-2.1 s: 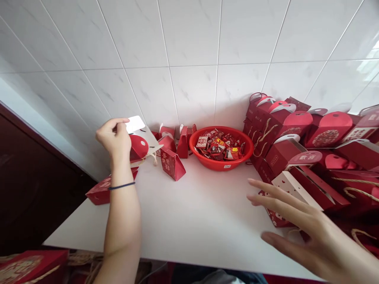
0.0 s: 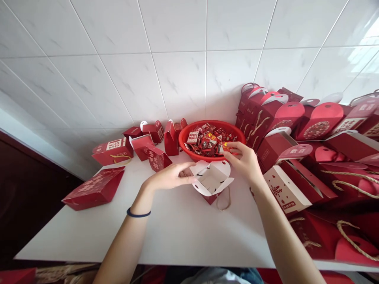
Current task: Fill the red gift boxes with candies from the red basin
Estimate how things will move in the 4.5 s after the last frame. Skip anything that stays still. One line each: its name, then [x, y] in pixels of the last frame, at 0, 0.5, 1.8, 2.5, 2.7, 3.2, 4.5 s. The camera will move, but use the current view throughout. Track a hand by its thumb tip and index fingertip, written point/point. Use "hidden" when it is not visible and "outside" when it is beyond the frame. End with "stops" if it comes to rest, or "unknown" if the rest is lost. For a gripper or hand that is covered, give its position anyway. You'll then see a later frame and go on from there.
left hand: [198, 179]/[200, 164] [193, 154]/[195, 151] [215, 150]/[219, 147] [226, 122]/[228, 125] [216, 143]/[218, 144] [196, 148]/[198, 146] [192, 152]/[196, 154]
right hand: [225, 152]/[225, 146] [217, 148]/[219, 139] [232, 128]/[236, 127] [233, 126]/[234, 124] [235, 126]/[236, 124] [236, 125]/[236, 121] [233, 125]/[235, 121]

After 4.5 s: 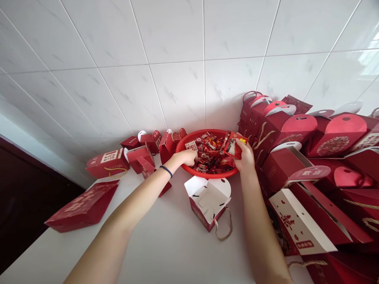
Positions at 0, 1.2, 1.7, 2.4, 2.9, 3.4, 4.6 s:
handful of red and yellow candy packets: [235, 144] [235, 145] [233, 144] [233, 146] [236, 156] [214, 188] [200, 216]
left hand: [190, 166]/[194, 168] [193, 165]/[198, 167] [192, 169]/[200, 168] [198, 154]/[203, 154] [213, 194]/[218, 188] [195, 213]/[206, 186] [192, 228]/[199, 196]
right hand: [234, 139]/[237, 133] [234, 139]/[236, 135] [233, 139]/[235, 134] [233, 139]/[235, 136] [236, 146]/[235, 144] [214, 181]/[213, 178] [221, 213]/[223, 187]

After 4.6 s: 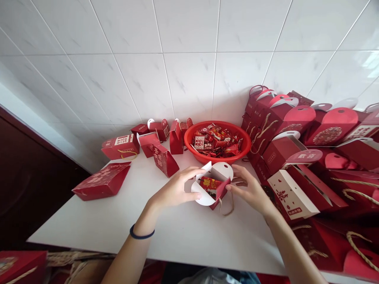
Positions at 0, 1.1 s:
left hand: [202, 195]/[208, 171] [217, 189]/[214, 178]
right hand: [226, 184]/[228, 167] [220, 200]/[228, 181]

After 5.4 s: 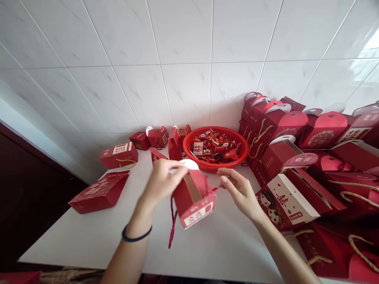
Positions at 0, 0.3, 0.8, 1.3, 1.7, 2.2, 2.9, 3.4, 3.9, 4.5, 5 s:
red gift box with red cord handle: hidden [203, 199] [201, 196] [203, 197] [206, 191] stops
right hand: [221, 178]/[216, 173] [213, 190]/[215, 172] [216, 199]/[208, 182] [214, 201]/[218, 181] [224, 169]/[226, 167] [211, 145]/[215, 147] [229, 134]/[228, 135] [231, 134]/[233, 134] [235, 134]/[236, 135] [231, 134]/[231, 134] [229, 135]/[231, 134]

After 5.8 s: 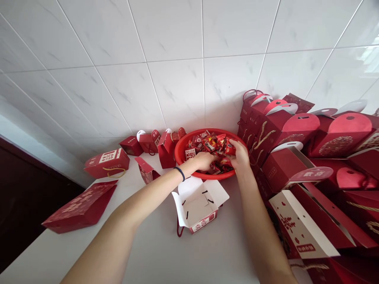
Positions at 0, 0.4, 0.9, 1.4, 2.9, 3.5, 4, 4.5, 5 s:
handful of red wrapped candies: [226, 146] [226, 145] [227, 145] [229, 146] [228, 145] [228, 146] [228, 146] [217, 144] [200, 188]
left hand: [210, 171]/[218, 164] [205, 150]/[206, 144] [201, 145]/[202, 141] [201, 149]/[207, 145] [211, 166]/[218, 168] [213, 168]/[213, 171] [219, 168]/[220, 171] [198, 179]/[204, 179] [176, 211]/[182, 194]
right hand: [228, 140]/[230, 140] [229, 140]/[231, 140] [232, 139]/[232, 139] [232, 142]/[235, 142] [232, 141]/[235, 142] [232, 142]/[235, 142] [231, 141]/[234, 141] [220, 141]/[220, 140] [192, 192]/[199, 194]

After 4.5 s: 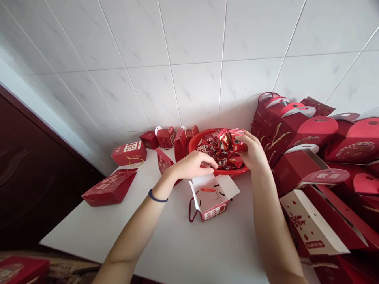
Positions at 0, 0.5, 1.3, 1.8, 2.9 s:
red gift box with red cord handle: [212, 198] [208, 202] [207, 203] [206, 202] [211, 214]
handful of red wrapped candies: [232, 140] [214, 179] [203, 205] [203, 205] hidden
left hand: [213, 170]/[217, 171] [191, 196]/[196, 184] [192, 198]/[197, 185] [188, 193]/[195, 173] [207, 214]/[209, 198]
right hand: [235, 137]/[236, 136] [208, 180]/[214, 182] [216, 179]/[210, 173] [223, 205]/[228, 185] [207, 224]/[219, 195]

